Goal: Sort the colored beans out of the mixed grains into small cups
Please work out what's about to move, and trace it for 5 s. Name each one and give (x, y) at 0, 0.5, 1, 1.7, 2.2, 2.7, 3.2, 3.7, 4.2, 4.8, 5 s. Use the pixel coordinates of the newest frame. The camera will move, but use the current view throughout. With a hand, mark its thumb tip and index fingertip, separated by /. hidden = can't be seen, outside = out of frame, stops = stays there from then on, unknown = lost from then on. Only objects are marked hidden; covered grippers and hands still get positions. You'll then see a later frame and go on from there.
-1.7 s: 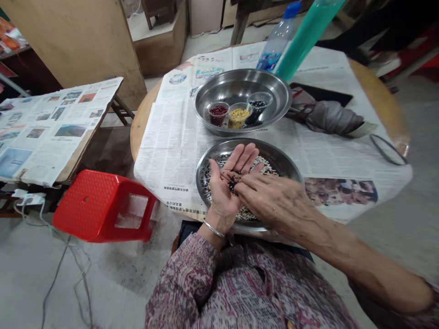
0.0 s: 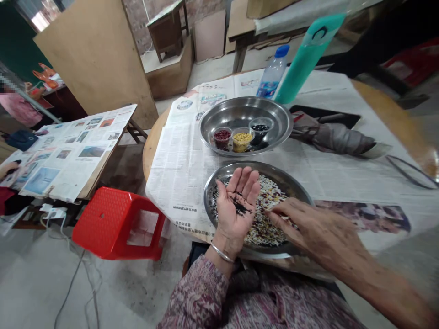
handful of black beans: (239, 207) (239, 201) (246, 204) (232, 207) (239, 141) hidden hidden hidden hidden hidden hidden
left hand: (218, 181)/(241, 171) (218, 175)/(242, 167) (224, 175)/(255, 163) (217, 183)/(229, 181) (220, 118)/(233, 123) (259, 79)/(282, 96) (267, 79)/(289, 87) (249, 83)/(286, 85) (252, 76)/(289, 80) stops
right hand: (272, 213)/(276, 218) (271, 215)/(267, 213) (258, 192)/(256, 195) (270, 199)/(270, 206) (283, 212)/(281, 204) (286, 216)/(282, 204) (288, 215)/(283, 205) (287, 139)/(280, 115) (268, 131)/(255, 121) (270, 125)/(260, 116) (269, 126)/(260, 124)

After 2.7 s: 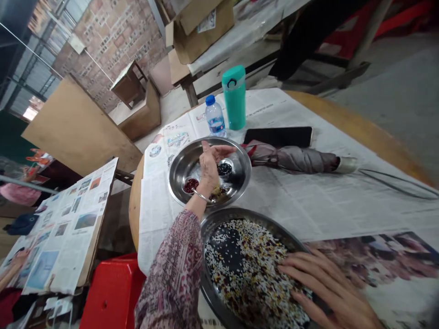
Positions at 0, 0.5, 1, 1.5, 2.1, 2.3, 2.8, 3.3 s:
left hand: (200, 139)/(226, 149) (206, 138)/(230, 138) (194, 142)/(226, 138) (193, 137)/(226, 132) (194, 137)/(226, 130) (194, 139)/(226, 132) (225, 149)/(234, 155) (258, 287)/(265, 277)
right hand: (294, 287)/(282, 271) (294, 287)/(283, 273) (247, 199)/(227, 180) (232, 179)/(217, 170) (230, 174)/(218, 165) (230, 174)/(222, 171) (249, 193)/(237, 187) unknown

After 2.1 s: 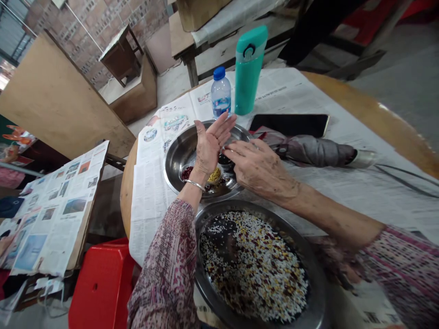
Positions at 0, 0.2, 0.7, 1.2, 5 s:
left hand: (195, 117)/(233, 110) (195, 119)/(233, 113) (231, 132)/(241, 141) (252, 279)/(260, 269) (246, 291)/(251, 283)
right hand: (233, 162)/(219, 152) (232, 162)/(223, 159) (256, 185)/(243, 177) unknown

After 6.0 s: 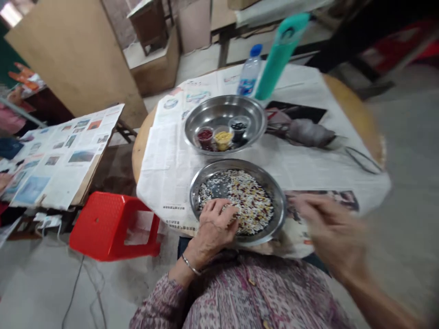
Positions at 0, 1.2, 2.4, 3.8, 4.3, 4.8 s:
left hand: (239, 219)/(241, 211) (249, 227)/(262, 222) (239, 192)/(248, 191) (231, 185)/(226, 172) (255, 227)/(260, 220) (230, 199)/(224, 183)

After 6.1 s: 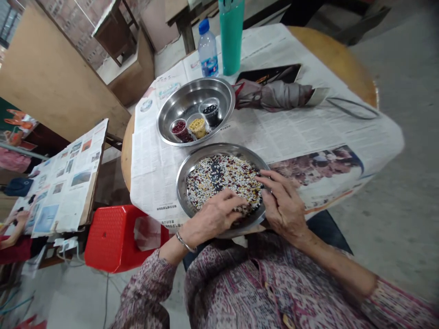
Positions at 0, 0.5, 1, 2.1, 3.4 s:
left hand: (240, 209)/(247, 205) (209, 179)/(216, 177) (224, 190)/(233, 188) (249, 186)/(241, 166) (191, 197)/(202, 186)
right hand: (264, 192)/(254, 178) (263, 192)/(253, 178) (264, 191)/(253, 178) (265, 191)/(257, 175) (212, 206)/(206, 209)

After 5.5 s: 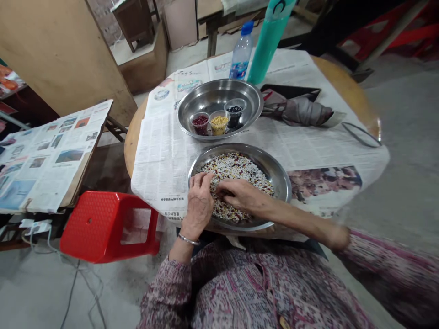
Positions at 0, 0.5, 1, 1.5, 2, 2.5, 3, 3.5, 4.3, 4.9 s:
left hand: (204, 187)/(216, 175) (202, 189)/(213, 170) (210, 185)/(218, 181) (214, 186)/(218, 188) (225, 170)/(232, 171) (232, 181)/(224, 181) (229, 183)/(224, 180) (236, 181)/(228, 182) (220, 187)/(220, 184) (227, 193)/(228, 190)
right hand: (225, 196)/(217, 197) (229, 176)/(225, 175) (226, 187)/(221, 185) (240, 192)/(239, 196) (249, 182)/(243, 184) (247, 178)/(240, 180) (238, 172)/(232, 175) (241, 178)/(235, 180) (240, 175)/(236, 177) (222, 170)/(215, 172)

